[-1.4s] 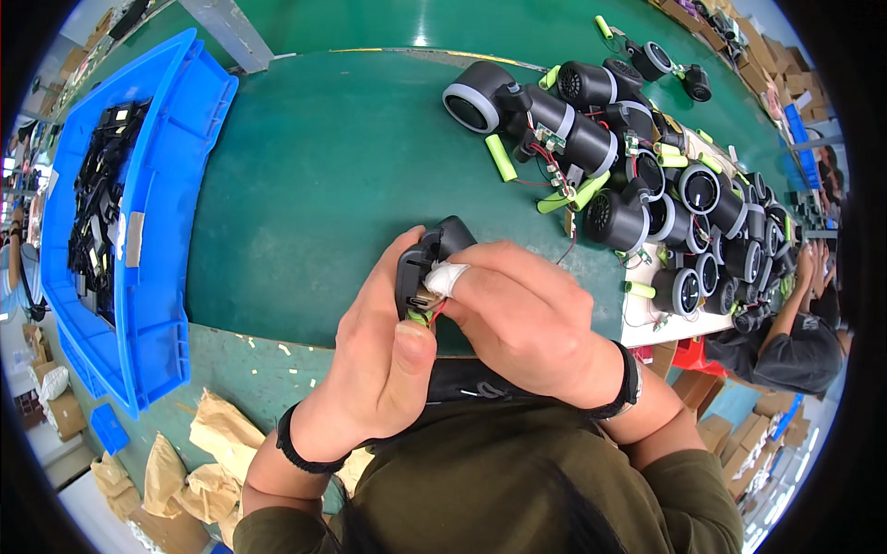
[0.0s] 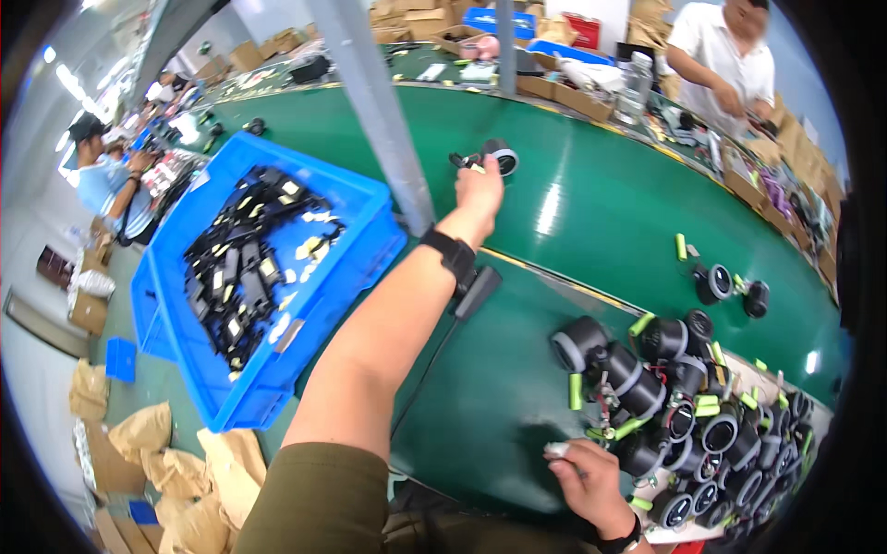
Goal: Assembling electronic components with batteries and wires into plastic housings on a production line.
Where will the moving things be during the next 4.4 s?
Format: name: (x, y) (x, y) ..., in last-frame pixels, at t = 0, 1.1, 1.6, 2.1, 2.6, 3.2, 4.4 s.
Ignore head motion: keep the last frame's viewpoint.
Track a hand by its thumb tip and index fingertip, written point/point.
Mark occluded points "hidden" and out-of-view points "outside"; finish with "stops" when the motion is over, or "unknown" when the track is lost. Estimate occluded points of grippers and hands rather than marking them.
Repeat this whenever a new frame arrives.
black fan assembly with handle and green battery: (492, 159) (501, 228) stops
black plastic handle housing: hidden hidden (512, 446) (525, 421) (518, 424) (508, 395) (419, 395)
black fan head with wired green battery: (712, 284) (712, 284) (712, 284) (712, 284) (712, 284) (712, 284) (557, 316)
yellow adhesive backing paper: hidden hidden (506, 454) (528, 433) (516, 435) (653, 338) (519, 231)
left hand: (490, 160)/(479, 170) (254, 244)/(247, 243) (470, 474)/(489, 464) (504, 409)/(558, 396) (481, 396)/(546, 403) (481, 353)/(537, 386) (382, 368)/(441, 378)
right hand: (550, 462)/(550, 457) (590, 413)/(556, 454) (528, 459)/(532, 426) (518, 467)/(547, 447) (521, 467)/(525, 456) (653, 346)/(665, 326) (554, 318)/(545, 298)

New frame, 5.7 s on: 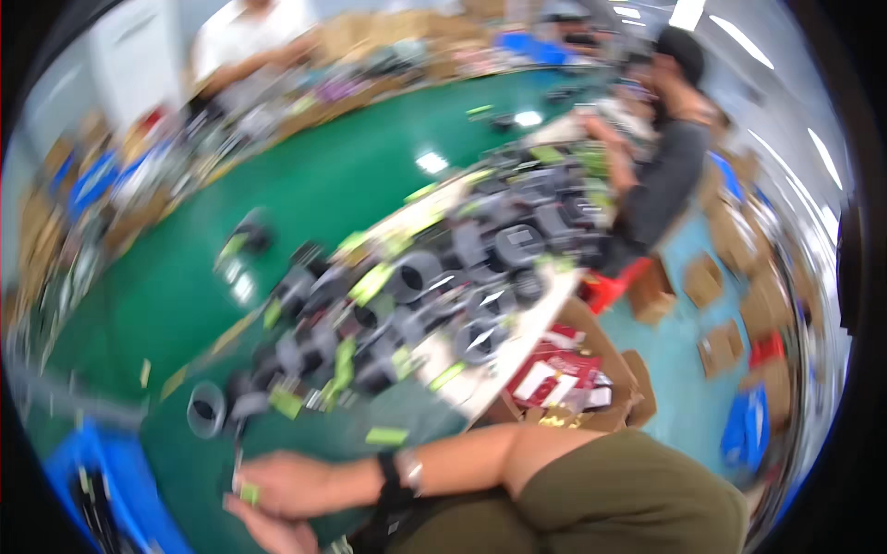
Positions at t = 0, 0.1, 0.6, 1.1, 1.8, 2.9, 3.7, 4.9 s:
black plastic handle housing: (238, 488) (256, 472) (267, 494) (268, 503) (267, 510) (268, 496) (268, 498) (199, 475)
black fan head with wired green battery: (208, 409) (217, 388) (218, 411) (223, 405) (252, 448) (261, 451) (312, 501) hidden
left hand: (226, 492)/(249, 464) (234, 488)/(257, 459) (227, 498)/(264, 466) (233, 506)/(260, 476) (274, 505)/(265, 492) (285, 499)/(273, 483) (285, 505)/(271, 483) (176, 447)/(156, 421)
right hand: (255, 490)/(249, 480) (269, 481)/(260, 469) (277, 496)/(260, 478) (272, 453)/(253, 444) (267, 480)/(257, 475) (282, 484)/(259, 479) (285, 486)/(263, 481) (176, 421)/(167, 409)

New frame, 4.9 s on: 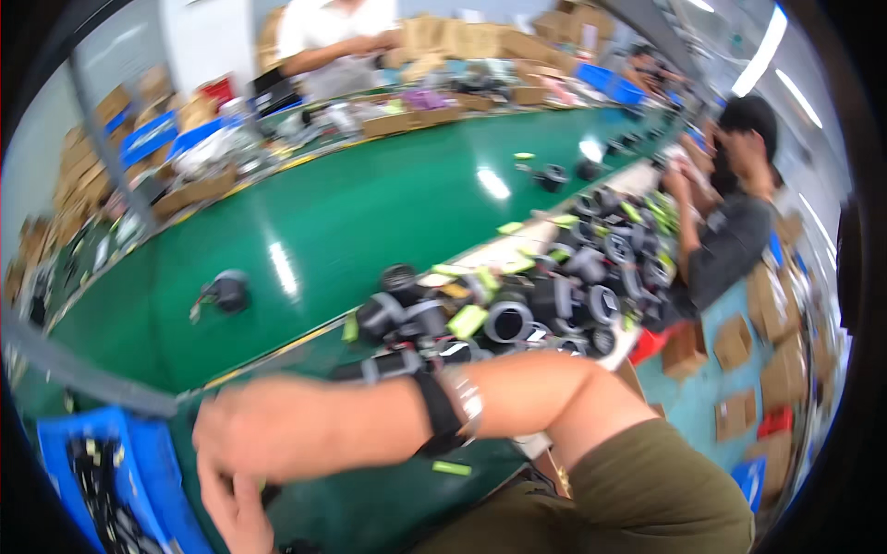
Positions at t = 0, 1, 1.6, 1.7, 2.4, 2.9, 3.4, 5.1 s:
black fan head with wired green battery: (229, 291) (236, 354) (275, 430) (274, 433) (290, 426) stops
black plastic handle housing: hidden hidden hidden hidden hidden (119, 491) (286, 472) outside
left hand: (247, 463)/(220, 427) (169, 540)/(144, 517) (151, 438)/(150, 428) (143, 426)/(142, 416) (123, 436)/(118, 423) (137, 496)/(124, 473) (230, 516)/(201, 497) outside/(246, 536)
right hand: (254, 438)/(245, 426) (255, 360)/(220, 348) (314, 472)/(278, 454) (315, 476)/(289, 459) (353, 491)/(345, 474) (357, 504)/(333, 489) (308, 486)/(304, 476) (279, 502)/(261, 494)

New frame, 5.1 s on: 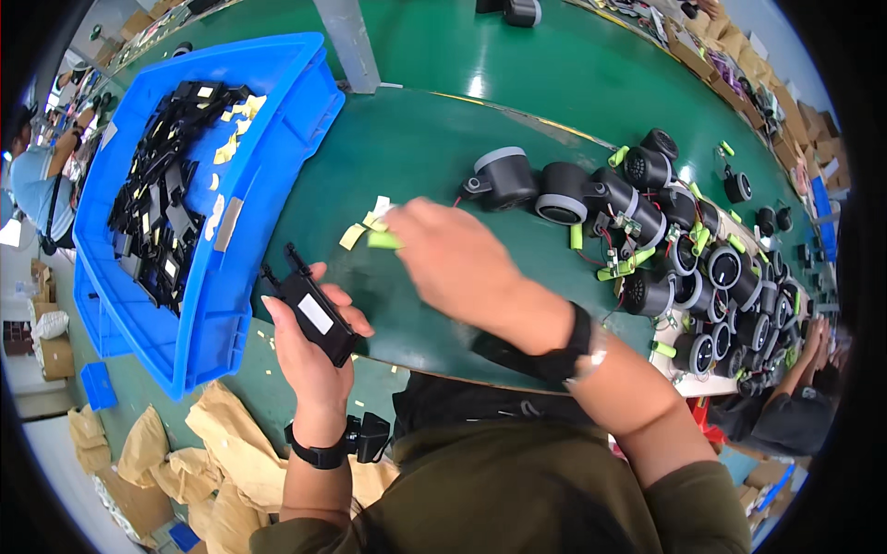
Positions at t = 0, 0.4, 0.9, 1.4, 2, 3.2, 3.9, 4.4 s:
black fan head with wired green battery: (504, 177) (506, 163) (509, 167) (520, 162) (526, 161) (483, 229) (505, 281) (512, 332)
black plastic handle housing: (312, 309) (327, 254) (353, 155) (420, 141) (442, 230) (423, 283) (460, 281) (468, 283)
yellow adhesive backing paper: (352, 237) (372, 218) (439, 83) (439, 83) hidden hidden hidden hidden
left hand: (265, 298)/(323, 266) (293, 228)/(337, 227) (323, 116)/(368, 126) (415, 98)/(446, 135) (391, 204)/(468, 189) (453, 283)/(439, 246) (487, 285)/(478, 252) (496, 307)/(481, 266)
right hand: (409, 250)/(398, 227) (508, 218)/(502, 200) (547, 230)/(531, 220) (525, 260)/(526, 255) (484, 256)/(490, 225) (494, 251)/(495, 239) (496, 255)/(509, 244) (507, 295)/(510, 271)

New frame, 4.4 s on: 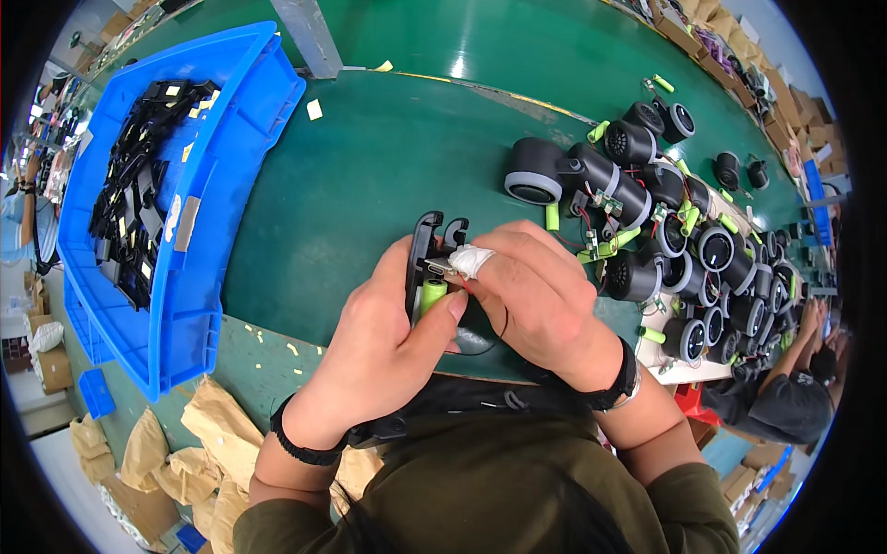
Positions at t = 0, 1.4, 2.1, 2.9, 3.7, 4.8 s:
black fan head with wired green battery: (473, 327) outside stops
black plastic handle housing: (427, 273) outside stops
black plastic handle housing: hidden hidden (212, 143) (452, 255) (499, 175) (462, 99)
yellow adhesive backing paper: hidden hidden (226, 147) (442, 255) (479, 186) (454, 125)
left hand: (458, 299)/(443, 254) (449, 7)/(428, 2) (202, 153)/(196, 152) (415, 245)/(440, 220) (473, 202)/(496, 163) (433, 116)/(457, 85)
right hand: (471, 285)/(470, 260) (541, 254)/(547, 239) (496, 303)/(501, 290) (486, 242)/(482, 207) (511, 243)/(513, 206) (480, 149)/(473, 107)

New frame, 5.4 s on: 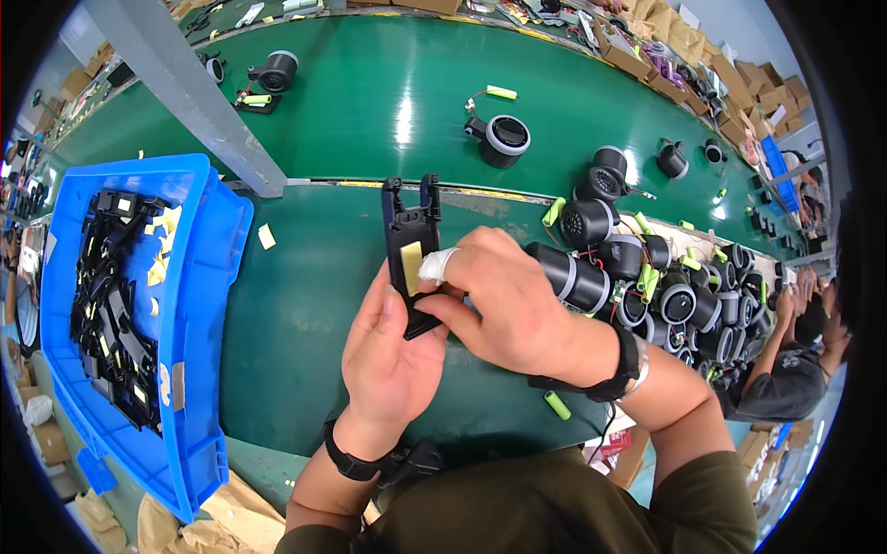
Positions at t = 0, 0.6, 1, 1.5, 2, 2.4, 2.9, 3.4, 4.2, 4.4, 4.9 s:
black plastic handle housing: (414, 258) (404, 255) (380, 255) (283, 272) (278, 352) (304, 375) (384, 376) (381, 371) (389, 385) (404, 390) (411, 401)
black fan head with wired green battery: (503, 140) (503, 140) (471, 137) (438, 235) (451, 218) (449, 234) (445, 250) (443, 260) (418, 329) (443, 379) (449, 376)
yellow adhesive backing paper: (412, 267) (453, 194) (368, 83) stops
left hand: (381, 293)/(409, 237) (371, 290)/(402, 239) (350, 283)/(375, 241) (257, 312)/(269, 254) (258, 389)/(265, 331) (288, 406)/(289, 357) (379, 403)/(359, 351) (372, 386)/(370, 349) (402, 401)/(373, 363) (414, 404)/(388, 367) (419, 415)/(398, 377)
right hand: (438, 302)/(428, 272) (475, 166)/(478, 136) (466, 136)/(465, 97) (472, 246)/(416, 242) (313, 229)/(319, 218) (420, 339)/(418, 328) (421, 386)/(432, 377) (412, 412)/(410, 399) (440, 372)/(440, 361) (446, 375)/(450, 363) (449, 379)/(455, 371)

